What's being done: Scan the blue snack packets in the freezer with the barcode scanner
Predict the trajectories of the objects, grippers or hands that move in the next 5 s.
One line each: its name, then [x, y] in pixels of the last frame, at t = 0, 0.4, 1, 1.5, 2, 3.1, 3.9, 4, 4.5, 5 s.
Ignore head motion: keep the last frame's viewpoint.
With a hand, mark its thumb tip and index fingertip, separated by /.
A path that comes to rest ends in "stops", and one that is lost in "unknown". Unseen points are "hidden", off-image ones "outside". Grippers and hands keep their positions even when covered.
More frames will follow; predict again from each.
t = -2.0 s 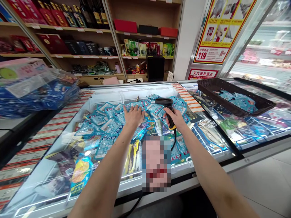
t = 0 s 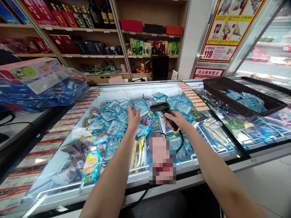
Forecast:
black and yellow barcode scanner: [165, 111] [164, 114] [167, 111] [169, 109] [173, 105] [175, 105] [174, 106] [172, 107] [165, 111] [163, 114]
blue snack packet: [142, 110] [142, 110] [137, 107] hidden hidden hidden hidden hidden hidden hidden
blue snack packet: hidden hidden hidden hidden hidden hidden [145, 115] [143, 113] [139, 111] [140, 111]
left hand: [139, 108]/[136, 106] [139, 107]/[135, 105] [135, 107]/[133, 104] [139, 112]/[139, 104] [145, 110]/[148, 107] [162, 100]/[161, 100] [146, 111]/[142, 111] [141, 111]/[139, 110] [138, 112]/[134, 108] [138, 111]/[133, 107]
right hand: [165, 114]/[166, 121] [163, 117]/[165, 124] [166, 112]/[167, 119] [168, 110]/[168, 116] [173, 105]/[170, 108] [175, 103]/[172, 107] [174, 106]/[171, 110] [172, 107]/[170, 111] [166, 114]/[166, 119] [164, 118]/[165, 124]

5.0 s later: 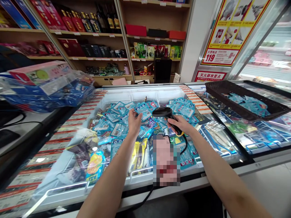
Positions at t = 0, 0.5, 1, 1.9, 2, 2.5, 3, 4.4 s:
black and yellow barcode scanner: [168, 116] [169, 115] [171, 114] [176, 110] [176, 110] [173, 112] [170, 115] [173, 111]
blue snack packet: hidden hidden hidden [160, 121] [159, 121] [146, 113] [144, 110] hidden
left hand: [142, 113]/[138, 109] [142, 113]/[136, 107] [143, 116]/[145, 110] [164, 119]/[158, 114] [163, 119]/[156, 112] [145, 112]/[138, 105] [144, 111]/[137, 106] [149, 115]/[151, 112]
right hand: [169, 120]/[170, 126] [170, 118]/[170, 125] [171, 116]/[169, 119] [175, 111]/[174, 117] [175, 111]/[174, 117] [174, 114]/[173, 119] [171, 119]/[171, 125] [173, 113]/[171, 116]

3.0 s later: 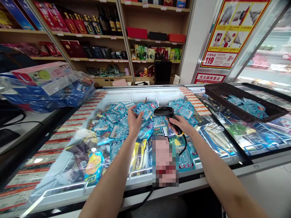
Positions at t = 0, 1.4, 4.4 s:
left hand: [144, 112]/[137, 106] [149, 116]/[151, 113] [140, 112]/[135, 108]
right hand: [170, 120]/[170, 126] [173, 114]/[170, 117] [169, 118]/[169, 125]

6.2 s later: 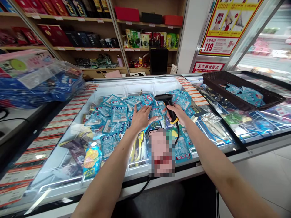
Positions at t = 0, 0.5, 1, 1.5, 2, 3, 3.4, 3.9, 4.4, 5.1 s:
black and yellow barcode scanner: [168, 104] [167, 104] [167, 105] [163, 107] [163, 107] [170, 103] [170, 103] [164, 109] [162, 110] [166, 106]
blue snack packet: hidden [147, 110] [143, 105] [141, 105] [141, 104] hidden hidden hidden hidden hidden
blue snack packet: hidden hidden hidden hidden hidden hidden [157, 106] [137, 106] [137, 106] [133, 105]
left hand: [157, 117]/[153, 107] [150, 113]/[144, 101] [139, 107]/[136, 100] [137, 106]/[131, 100] [136, 105]/[134, 102] [160, 111]/[160, 106] [159, 111]/[156, 103] [136, 107]/[130, 105] [137, 107]/[131, 105] [135, 108]/[127, 101]
right hand: [167, 106]/[166, 111] [167, 107]/[166, 110] [167, 109]/[167, 110] [164, 111]/[164, 114] [164, 112]/[163, 115] [170, 104]/[170, 107] [171, 105]/[170, 107] [165, 111]/[163, 115] [163, 114]/[161, 117] [166, 109]/[167, 113]

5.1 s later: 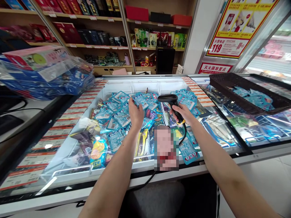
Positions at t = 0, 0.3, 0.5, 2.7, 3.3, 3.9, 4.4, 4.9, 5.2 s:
black and yellow barcode scanner: [173, 104] [177, 101] [179, 99] [185, 97] [178, 98] [173, 98] [169, 97] [171, 98] [172, 97]
bunch of blue snack packets: hidden hidden hidden [171, 100] [156, 101] [148, 99] [133, 103] hidden hidden
left hand: [142, 105]/[134, 98] [151, 109]/[149, 98] [152, 111]/[154, 108] [172, 104]/[170, 98] [156, 101]/[153, 98] [152, 100]/[152, 97] [138, 101]/[138, 99] [152, 100]/[150, 101] [158, 103]/[152, 103]
right hand: [173, 106]/[173, 110] [178, 102]/[175, 106] [180, 100]/[177, 103] [185, 98]/[183, 100] [176, 99]/[174, 101] [171, 99]/[169, 101] [167, 99]/[166, 101] [169, 100]/[169, 102] [170, 99]/[169, 101]

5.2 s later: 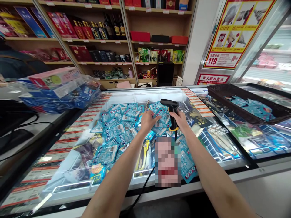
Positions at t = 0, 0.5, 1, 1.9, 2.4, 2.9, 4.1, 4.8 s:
black and yellow barcode scanner: [172, 110] [167, 114] [160, 118] [170, 113] [172, 113] [172, 112] [165, 116] [165, 116]
blue snack packet: [154, 116] [140, 112] [138, 114] [122, 113] hidden hidden hidden hidden
blue snack packet: hidden hidden hidden hidden [156, 115] [155, 114] [140, 109] [141, 109]
left hand: [160, 115]/[154, 115] [137, 112]/[132, 111] [136, 113]/[131, 112] [123, 113]/[119, 110] [147, 114]/[145, 114] [156, 115]/[150, 114] [143, 114]/[140, 116] [143, 114]/[140, 115]
right hand: [171, 112]/[170, 113] [166, 119]/[164, 119] [160, 125]/[161, 126] [168, 117]/[167, 117] [169, 115]/[169, 116] [169, 115]/[169, 116] [165, 123]/[163, 121] [164, 123]/[163, 121]

